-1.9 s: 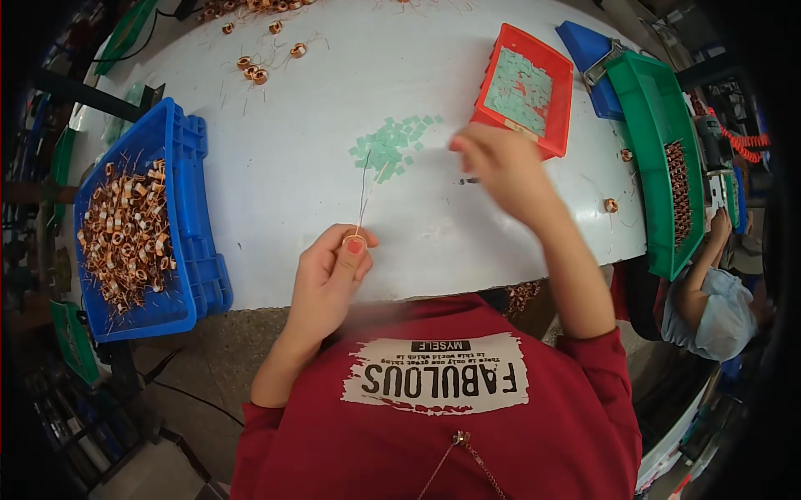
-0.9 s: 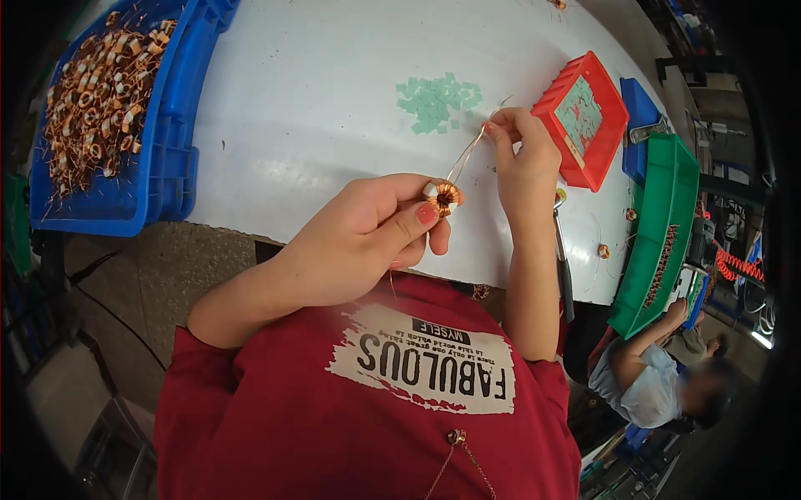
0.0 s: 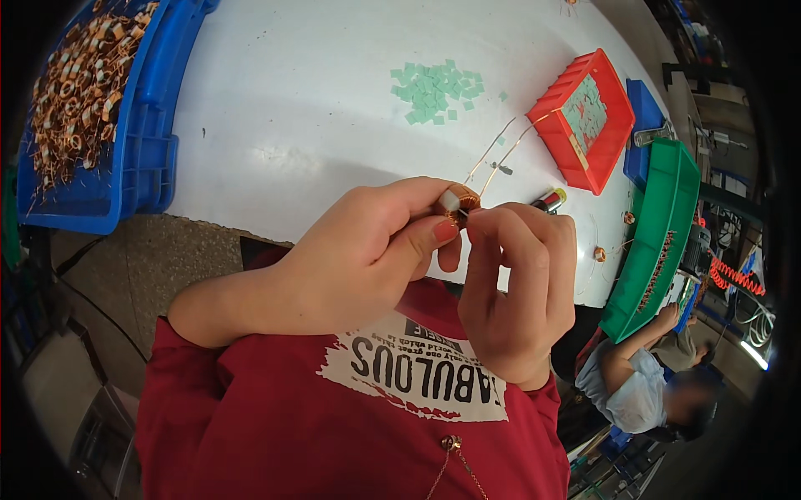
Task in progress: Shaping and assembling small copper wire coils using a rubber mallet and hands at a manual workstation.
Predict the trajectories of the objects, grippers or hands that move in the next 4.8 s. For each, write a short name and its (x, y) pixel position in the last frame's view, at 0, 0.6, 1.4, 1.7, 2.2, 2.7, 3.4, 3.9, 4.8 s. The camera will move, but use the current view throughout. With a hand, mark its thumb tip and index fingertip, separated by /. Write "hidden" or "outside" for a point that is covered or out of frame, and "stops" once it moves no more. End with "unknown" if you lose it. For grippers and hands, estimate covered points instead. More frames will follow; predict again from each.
rubber mallet with black grip: (551, 203) (551, 203) (556, 243) (575, 256) (459, 227) (341, 229) (359, 217) (461, 182) (484, 227)
copper wire ring coil: (459, 204) (455, 206) (437, 208) (402, 197) (257, 213) (272, 213) (271, 212) (266, 227) hidden
left hand: (445, 230)/(475, 209) (431, 237)/(458, 218) (429, 230)/(439, 218) (395, 219)/(402, 207) (258, 238)/(269, 225) (272, 227)/(276, 227) (271, 223)/(264, 232) (263, 238)/(262, 238) unknown
right hand: (484, 226)/(483, 217) (477, 222)/(469, 219) (556, 267)/(574, 254) (555, 278)/(564, 275) (449, 269)/(439, 263) (343, 260)/(363, 267) (360, 250)/(383, 250) (455, 214)/(451, 238) (484, 255)/(485, 258)

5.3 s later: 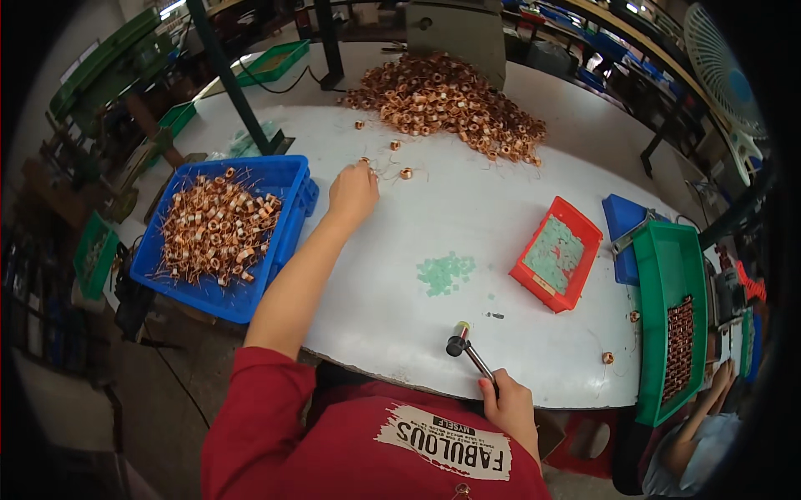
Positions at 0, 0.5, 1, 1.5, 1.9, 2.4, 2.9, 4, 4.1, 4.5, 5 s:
rubber mallet with black grip: (483, 369) (475, 373) (482, 367) (542, 353) stops
copper wire ring coil: hidden hidden hidden (437, 289) (462, 356) (455, 370) (454, 359) (440, 334) (435, 329) (439, 341) (455, 352)
left hand: (372, 183)/(369, 183) (366, 178)/(360, 175) (351, 170)/(348, 161) (436, 294)/(447, 279) (457, 359)/(470, 346) (452, 374)/(467, 363) (444, 359)/(459, 352) (433, 338)/(448, 320) (433, 338)/(445, 316) (435, 344)/(454, 324) (457, 363)/(461, 345)
right hand: (484, 385)/(493, 389) (476, 389)/(488, 392) (487, 383)/(499, 386) (542, 373)/(556, 371) (485, 353)/(489, 337) (478, 343)/(480, 347) (449, 375)/(459, 376) (455, 390)/(455, 380) (449, 391)/(451, 379) (435, 391)/(438, 379) (498, 314)/(481, 314)

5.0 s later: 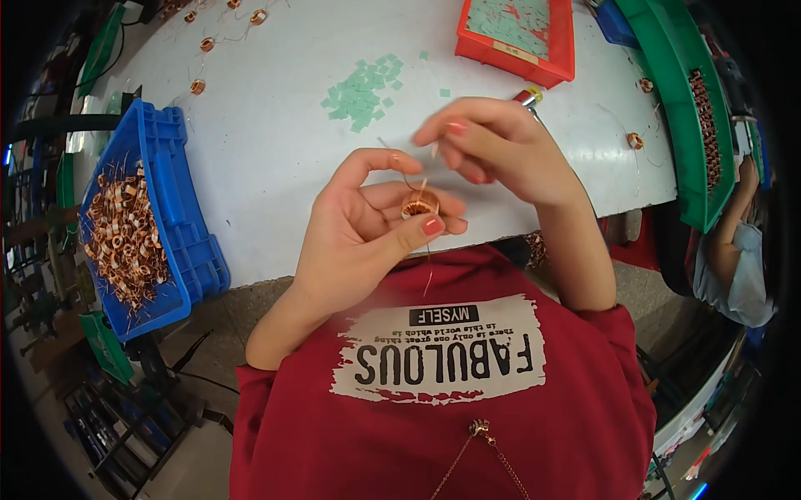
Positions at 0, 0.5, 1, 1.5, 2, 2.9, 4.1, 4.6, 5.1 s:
copper wire ring coil: (421, 206) (420, 221) (420, 210) (349, 159) (342, 165) (461, 164) hidden (326, 184) (364, 169)
left hand: (431, 224)/(423, 191) (435, 243)/(393, 222) (433, 224)/(394, 203) (348, 160)/(357, 129) (335, 162)/(345, 140) (451, 171)/(441, 120) (337, 189)/(349, 178) (330, 187)/(353, 192) (363, 177)/(386, 169)
right hand: (461, 117)/(434, 126) (420, 159)/(417, 200) (444, 127)/(425, 169) (411, 184)/(392, 184) (420, 203)/(404, 198) (466, 133)/(464, 150) (463, 103)/(463, 100) (473, 107)/(472, 95) (466, 101)/(462, 91)

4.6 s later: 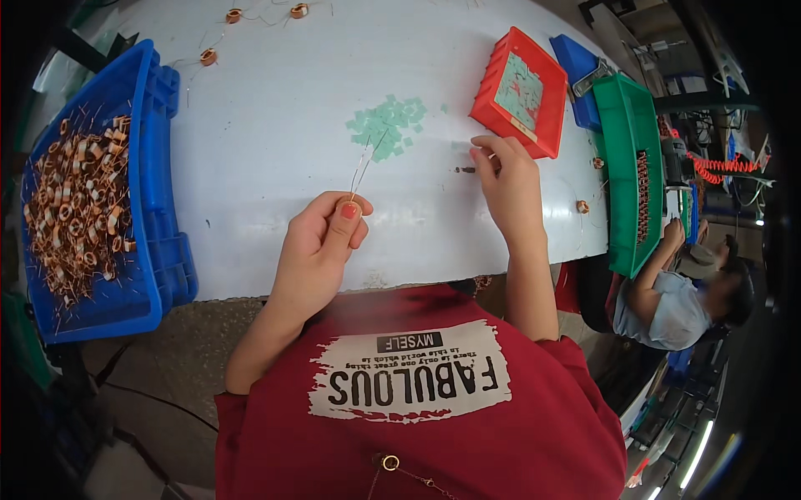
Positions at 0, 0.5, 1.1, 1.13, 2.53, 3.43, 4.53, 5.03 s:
rubber mallet with black grip: (516, 169) (516, 169) (516, 169) (516, 169) (516, 169) (547, 206) (389, 247) (425, 228)
copper wire ring coil: (349, 204) (389, 198) (410, 214) (411, 216) (413, 212) (295, 303) (299, 267) (303, 263)
left hand: (357, 208)/(373, 217) (391, 204)/(407, 202) (403, 231)/(425, 223) (404, 231)/(425, 223) (408, 243)/(416, 255) (293, 319)/(299, 321) (308, 285)/(307, 272) (310, 282)/(312, 269)
right hand: (473, 162)/(474, 151) (464, 155)/(463, 146) (445, 228)/(435, 212) (442, 229)/(433, 214) (433, 221)/(425, 219) (540, 229)/(552, 214) (388, 279)/(411, 267) (411, 269)/(435, 259)

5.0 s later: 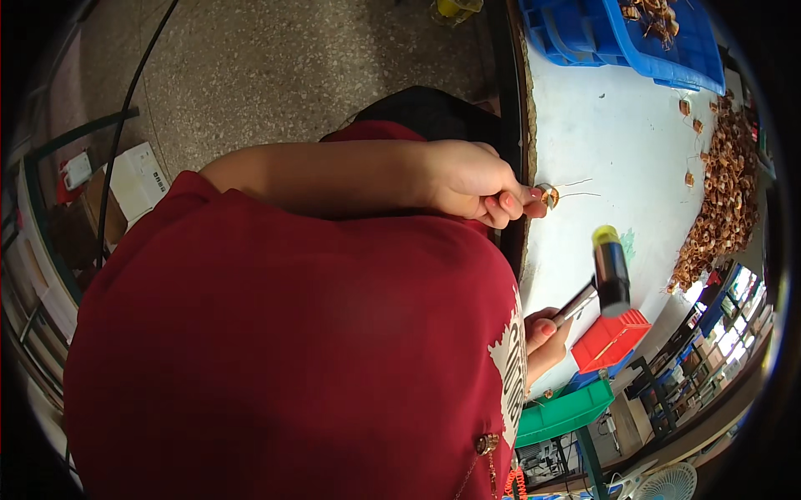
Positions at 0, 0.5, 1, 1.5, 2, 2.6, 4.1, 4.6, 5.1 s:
rubber mallet with black grip: (569, 309) (550, 278) (550, 278) (552, 277) (551, 277) (566, 338) (507, 349) (519, 354) (523, 346)
copper wire ring coil: (547, 196) (546, 193) (547, 194) (546, 193) (546, 193) (558, 209) hidden hidden hidden
left hand: (526, 203)/(535, 202) (524, 203)/(534, 201) (525, 205)/(535, 203) (524, 203)/(533, 201) (526, 205)/(535, 203) (543, 230)/(554, 209) unknown
right hand: (554, 313)/(537, 317) (537, 293)/(529, 297) (541, 295)/(528, 301) (547, 292)/(534, 304) (544, 295)/(535, 311) (551, 344)/(531, 346) (499, 357)/(486, 359) (503, 362)/(495, 369) (508, 355)/(502, 365)

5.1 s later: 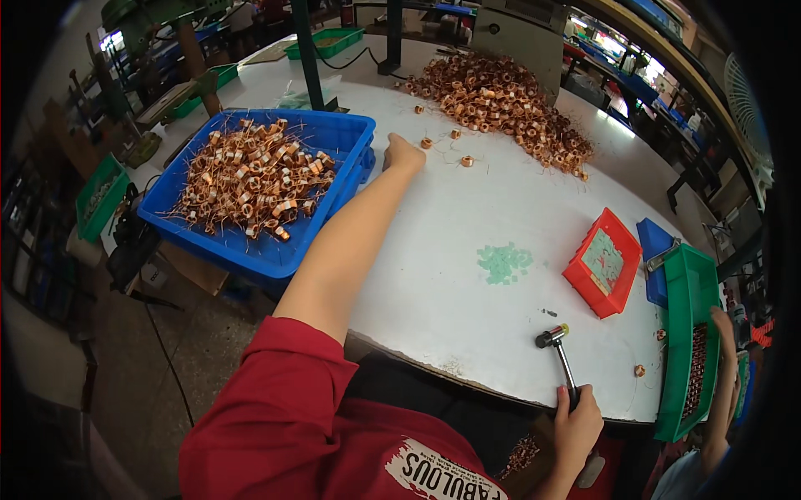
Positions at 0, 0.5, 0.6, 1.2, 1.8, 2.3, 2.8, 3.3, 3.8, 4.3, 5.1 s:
copper wire ring coil: hidden hidden (444, 174) (484, 435) (477, 426) (475, 408) (460, 392) (453, 386) (470, 391) (468, 442) (463, 427)
left hand: (413, 153)/(402, 151) (430, 162)/(420, 157) (455, 166)/(449, 156) (478, 438)/(501, 426) (471, 421)/(489, 414) (471, 410)/(493, 398) (454, 393)/(477, 379) (452, 383)/(468, 367) (472, 405)/(488, 367) (460, 453)/(478, 416) (455, 437)/(475, 396)
right hand: (567, 394)/(576, 401) (563, 396)/(574, 402) (567, 403)/(583, 403) (512, 427)/(509, 417) (498, 406)/(491, 419) (520, 377)/(498, 378) (462, 439)/(463, 428) (454, 438)/(451, 428) (518, 414)/(503, 398) (459, 431)/(458, 440) (514, 387)/(499, 403)

